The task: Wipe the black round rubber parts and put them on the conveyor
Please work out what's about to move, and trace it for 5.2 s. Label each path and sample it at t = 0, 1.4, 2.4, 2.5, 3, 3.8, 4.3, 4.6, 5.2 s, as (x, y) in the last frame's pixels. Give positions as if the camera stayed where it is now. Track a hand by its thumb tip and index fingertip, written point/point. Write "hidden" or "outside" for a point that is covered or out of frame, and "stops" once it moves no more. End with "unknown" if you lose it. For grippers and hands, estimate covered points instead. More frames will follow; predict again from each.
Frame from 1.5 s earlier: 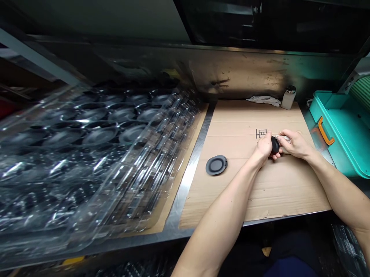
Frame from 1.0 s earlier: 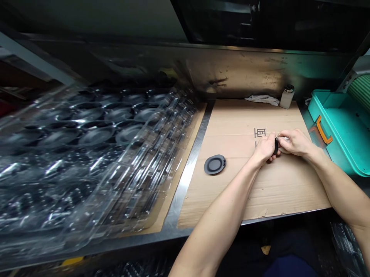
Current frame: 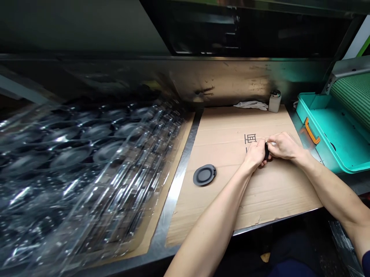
black round rubber part: (267, 151) (255, 138) (251, 138) (251, 137) (254, 135) (256, 139) (257, 136) (252, 139) (255, 138)
cream half-round sponge: hidden (259, 134) (269, 130) (267, 131) (253, 141) (263, 133) (258, 138) (254, 152) (270, 172)
small white cloth: hidden (299, 144) (299, 144) (299, 144) (299, 144) (299, 144) (299, 144) (299, 144) (270, 138)
left hand: (263, 137)/(270, 152) (248, 132)/(259, 131) (243, 133)/(252, 129) (244, 133)/(252, 129) (248, 133)/(259, 131) (251, 133)/(261, 132) (249, 133)/(259, 130) (244, 132)/(255, 131) (247, 132)/(256, 130)
right hand: (270, 143)/(268, 148) (257, 142)/(255, 139) (267, 137)/(265, 132) (266, 138)/(264, 133) (255, 147)/(253, 149) (261, 140)/(259, 136) (259, 143)/(255, 140) (255, 157)/(253, 159) (269, 137)/(267, 135)

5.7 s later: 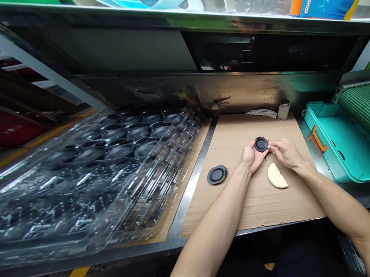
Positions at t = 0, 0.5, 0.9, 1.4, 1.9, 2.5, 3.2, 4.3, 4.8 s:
black round rubber part: (261, 144) (270, 153) (263, 148) (267, 153) (264, 150) (263, 142) (265, 153) (238, 131) (238, 131)
small white cloth: (271, 146) (275, 145) (277, 144) (277, 145) (277, 146) (286, 142) (286, 143) hidden hidden
left hand: (255, 139)/(263, 137) (266, 137)/(275, 151) (255, 136)/(269, 145) (263, 138)/(272, 155) (258, 136)/(269, 145) (274, 145)/(256, 128) (265, 143)/(265, 143) (289, 131)/(287, 123) outside
right hand: (272, 148)/(270, 150) (271, 146)/(271, 150) (276, 143)/(275, 145) (272, 150)/(270, 154) (275, 144)/(275, 148) (283, 142)/(282, 143) (283, 142)/(282, 143) (281, 145)/(279, 145) (284, 147)/(282, 146)

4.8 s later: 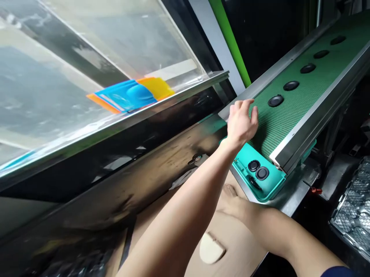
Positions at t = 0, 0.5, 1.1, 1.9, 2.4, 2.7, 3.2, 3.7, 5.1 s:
black round rubber part: (276, 101) (240, 119) (168, 230) (179, 223) (181, 223) (183, 219) (186, 221) (185, 218) (189, 218)
cream half-round sponge: (211, 249) (211, 249) (198, 242) (183, 213) (187, 224) (179, 237) (189, 224) (183, 230) (191, 220)
left hand: (254, 108)/(254, 102) (235, 116)/(231, 118) (156, 229)/(165, 217) (177, 216)/(183, 211) (172, 218)/(182, 206) (177, 216)/(186, 206) (180, 213)/(188, 206) (178, 215)/(185, 209) (179, 215)/(186, 211)
right hand: (209, 200)/(211, 198) (213, 194)/(214, 193) (202, 252)/(195, 237) (188, 222)/(188, 213) (188, 229)/(186, 215) (175, 236)/(186, 224) (188, 220)/(189, 217) (184, 222)/(188, 217) (194, 212)/(197, 211)

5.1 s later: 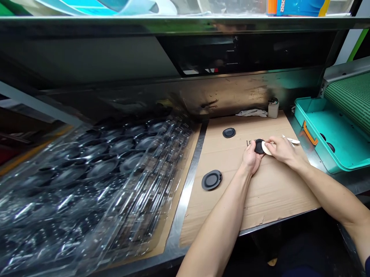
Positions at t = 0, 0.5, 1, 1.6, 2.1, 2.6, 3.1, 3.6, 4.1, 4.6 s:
black round rubber part: (260, 146) (256, 148) (252, 144) (255, 145) (255, 146) (256, 144) (255, 144) (261, 149) (259, 147) (256, 146)
cream half-round sponge: (267, 148) (260, 150) (267, 147) (272, 157) (272, 157) (272, 157) (272, 157) (272, 157) hidden hidden
small white cloth: (292, 141) (292, 141) (292, 141) (262, 142) (251, 143) (251, 151) (268, 143) (266, 142) (262, 145) (254, 150)
left hand: (253, 140)/(260, 140) (251, 141)/(260, 140) (243, 139)/(253, 136) (248, 137)/(256, 134) (250, 139)/(260, 136) (250, 140)/(261, 139) (246, 139)/(257, 138) (255, 140)/(265, 141) (253, 141)/(261, 140) (252, 141)/(260, 140)
right hand: (265, 144)/(264, 145) (262, 143)/(264, 145) (266, 142)/(267, 146) (263, 143)/(261, 139) (255, 147)/(252, 145) (257, 155)/(252, 155) (269, 141)/(266, 142) (267, 141)/(264, 141) (262, 147)/(263, 148) (260, 150)/(260, 152)

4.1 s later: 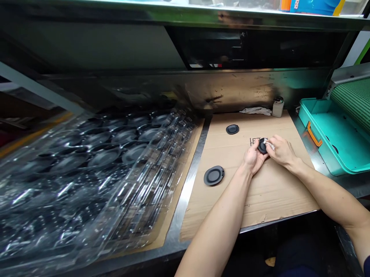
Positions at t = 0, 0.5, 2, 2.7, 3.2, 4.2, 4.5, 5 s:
cream half-round sponge: hidden hidden (263, 144) (277, 132) (275, 136) stops
small white cloth: (268, 143) (259, 148) (291, 144) (291, 144) (291, 144) (272, 144) (273, 142) (290, 136)
left hand: (257, 139)/(265, 138) (256, 140)/(264, 139) (252, 137)/(261, 135) (255, 138)/(266, 138) (253, 138)/(263, 134) (260, 139)/(270, 138) (261, 140)/(271, 140) (248, 137)/(261, 134)
right hand: (266, 146)/(266, 147) (264, 149)/(263, 151) (263, 154)/(259, 148) (275, 136)/(275, 131) (289, 136)/(289, 137) (269, 143)/(268, 146) (270, 141)/(269, 144) (287, 135)/(287, 132)

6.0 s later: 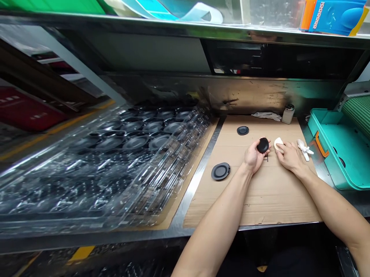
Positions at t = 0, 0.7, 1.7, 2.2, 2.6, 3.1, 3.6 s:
black round rubber part: (262, 145) (271, 146) (271, 153) (274, 157) (267, 151) (270, 147) hidden
left hand: (260, 139)/(266, 137) (281, 151)/(262, 127) (265, 141)/(276, 150) (273, 142)/(279, 158) (262, 139)/(273, 147) (282, 151)/(266, 130) (264, 147)/(258, 142)
right hand: (279, 151)/(277, 148) (279, 152)/(276, 147) (277, 149)/(275, 151) (280, 151)/(280, 154) (286, 144)/(285, 146) (291, 144)/(291, 145) (275, 152)/(275, 145)

